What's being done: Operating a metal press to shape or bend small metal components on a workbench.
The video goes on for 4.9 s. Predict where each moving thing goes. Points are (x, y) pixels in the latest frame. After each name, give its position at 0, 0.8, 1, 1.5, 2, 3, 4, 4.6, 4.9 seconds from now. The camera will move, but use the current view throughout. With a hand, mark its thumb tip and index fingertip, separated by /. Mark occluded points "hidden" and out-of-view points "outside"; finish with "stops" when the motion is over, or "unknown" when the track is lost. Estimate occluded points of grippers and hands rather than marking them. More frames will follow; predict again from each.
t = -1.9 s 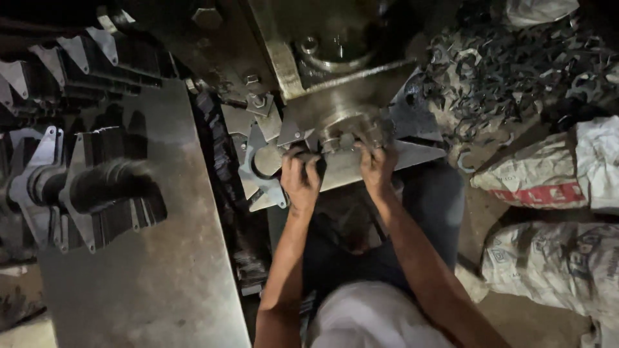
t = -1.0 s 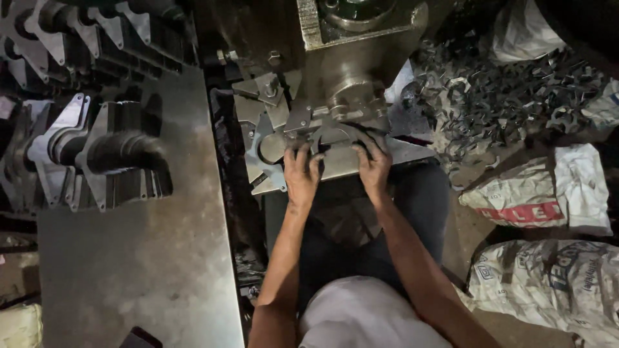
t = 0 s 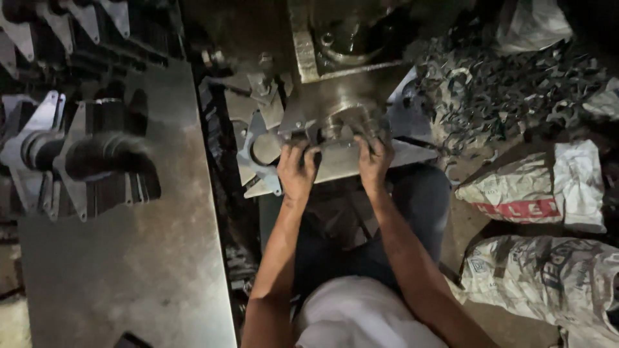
notched flat metal plate: (337, 132) (351, 133) (416, 113) (402, 121) stops
notched flat metal plate: (248, 158) (248, 158) (248, 145) (252, 148) (272, 159) (300, 148) (343, 138) (358, 133) (361, 126)
left hand: (311, 149)/(305, 143) (254, 162)/(219, 147) (244, 152)/(233, 169) (237, 149)/(235, 157) (267, 159)/(249, 145) (307, 166)/(305, 166) (312, 158)/(314, 158) (319, 174)/(325, 158) (318, 149)/(327, 131)
right hand: (360, 137)/(361, 131) (365, 143)/(365, 130) (450, 106)/(449, 107) (339, 179)/(339, 167) (337, 183)/(325, 189) (326, 146)/(322, 158) (332, 158)/(329, 143) (347, 147)/(363, 127) (343, 157)/(354, 139)

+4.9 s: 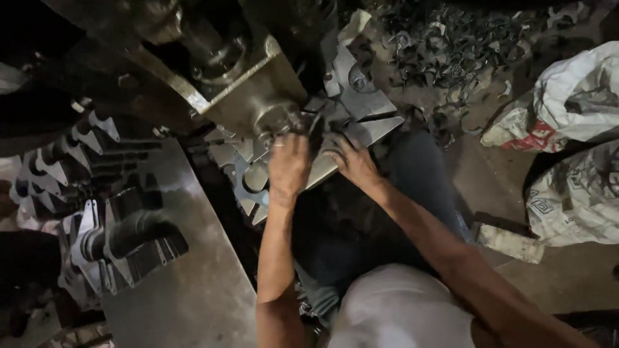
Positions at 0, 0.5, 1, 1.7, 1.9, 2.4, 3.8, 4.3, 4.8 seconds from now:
notched flat metal plate: (324, 121) (307, 139) (308, 144) (329, 130) (361, 101) (364, 106) stops
notched flat metal plate: (241, 189) (241, 189) (241, 189) (242, 188) (245, 188) (286, 189) (296, 162) (299, 160) (317, 143)
left hand: (306, 155)/(307, 136) (292, 166)/(285, 160) (294, 166)/(292, 166) (246, 186)/(236, 202) (237, 187)/(230, 198) (301, 198)/(300, 201) (302, 175)/(286, 165) (292, 161)/(292, 158) (306, 170)/(305, 167)
right hand: (331, 152)/(333, 133) (337, 145)/(329, 132) (339, 146)/(332, 137) (326, 140)/(330, 134) (381, 98)/(390, 97) (329, 194)/(331, 207) (334, 150)/(344, 162) (326, 171)/(318, 169) (325, 166)/(315, 160)

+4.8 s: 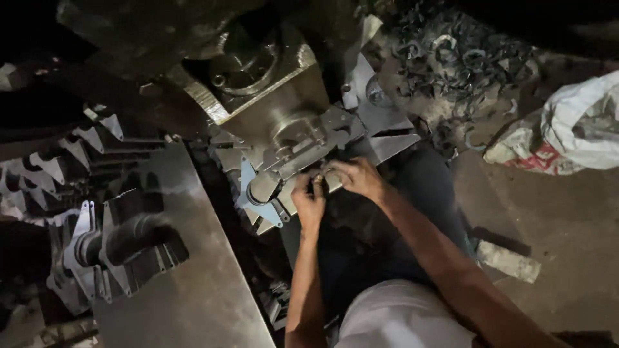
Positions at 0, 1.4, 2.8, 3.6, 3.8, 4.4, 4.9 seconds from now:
notched flat metal plate: (334, 150) (310, 150) hidden hidden hidden hidden hidden
notched flat metal plate: (247, 198) (247, 198) hidden (288, 173) (294, 174) (289, 170) (318, 173)
left hand: (318, 176)/(317, 173) (300, 180)/(294, 178) unknown
right hand: (337, 173)/(327, 166) (340, 157)/(334, 149) (342, 155)/(344, 152) (326, 175)/(327, 190) (326, 169)/(330, 182) (325, 170)/(328, 186) (350, 158)/(337, 169)

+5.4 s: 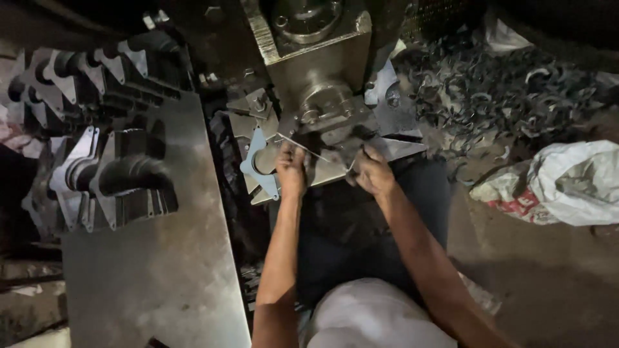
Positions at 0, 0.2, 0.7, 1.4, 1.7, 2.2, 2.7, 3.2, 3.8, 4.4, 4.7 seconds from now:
notched flat metal plate: (324, 155) (325, 150) (345, 137) (348, 124) (338, 112) (325, 125) (321, 130) (389, 111) (392, 120) stops
notched flat metal plate: (248, 166) (248, 166) (248, 166) (248, 166) (248, 166) (248, 166) (248, 166) (244, 163) (302, 147) (295, 147) (313, 142)
left hand: (304, 149)/(304, 148) (320, 154)/(320, 149) (324, 166)/(324, 159) (329, 152)/(338, 132) (322, 136)/(313, 123) (302, 152)/(299, 148) (297, 154)/(287, 146) (233, 163)/(230, 170) (298, 153)/(302, 165) (297, 165)/(296, 166) (304, 161)/(292, 147)
right hand: (359, 148)/(344, 143) (340, 168)/(334, 169) (333, 164)/(327, 157) (343, 143)/(353, 122) (341, 142)/(349, 125) (347, 142)/(345, 131) (345, 141)/(348, 132) (398, 118)/(400, 119) (325, 158)/(321, 168) (322, 148)/(319, 155) (353, 137)/(339, 145)

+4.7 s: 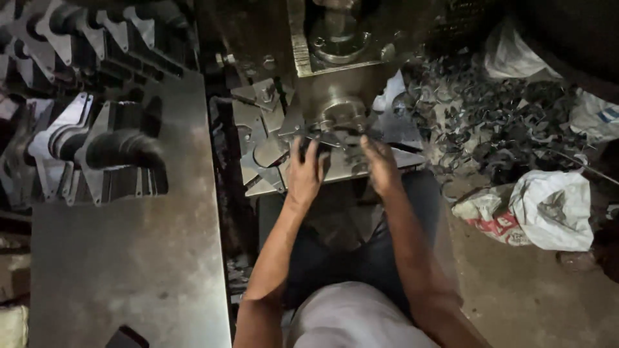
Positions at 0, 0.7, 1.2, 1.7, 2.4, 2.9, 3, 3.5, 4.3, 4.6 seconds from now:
notched flat metal plate: (331, 138) (350, 147) (359, 143) (365, 124) (347, 145) (362, 135) (362, 136) (393, 133) stops
notched flat metal plate: (249, 160) (249, 160) (249, 160) (249, 160) (249, 160) (265, 152) (255, 155) (301, 159) (293, 150) (316, 143)
left hand: (319, 156)/(310, 140) (329, 163)/(329, 161) (338, 168)/(336, 162) (337, 146)/(331, 133) (320, 156)/(319, 155) (262, 160)/(247, 154) (256, 156)/(247, 164) (295, 171)/(287, 171) (298, 169)/(296, 171) (305, 170)/(293, 153)
right hand: (370, 140)/(354, 145) (346, 161)/(342, 155) (350, 153)/(366, 126) (361, 149)/(375, 133) (366, 156)/(364, 146) (369, 141)/(377, 135) (380, 134)/(387, 132) (338, 188)/(333, 198) (318, 162)/(317, 171) (356, 155)/(351, 139)

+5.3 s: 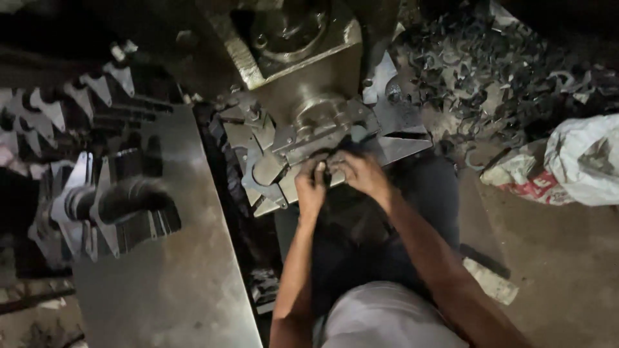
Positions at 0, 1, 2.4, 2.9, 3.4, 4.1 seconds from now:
notched flat metal plate: (339, 150) (345, 128) (318, 145) (386, 117) stops
notched flat metal plate: (249, 180) (249, 180) (249, 180) (252, 179) (298, 166) (287, 160)
left hand: (322, 163)/(324, 158) (331, 145)/(329, 130) (301, 161)/(291, 158) (244, 181)/(242, 187) (298, 172)/(299, 179) (298, 180)/(291, 176)
right hand: (339, 167)/(333, 161) (348, 153)/(360, 135) (343, 148)/(344, 133) (405, 116)/(404, 118) (326, 183)/(324, 195) (317, 162)/(318, 175)

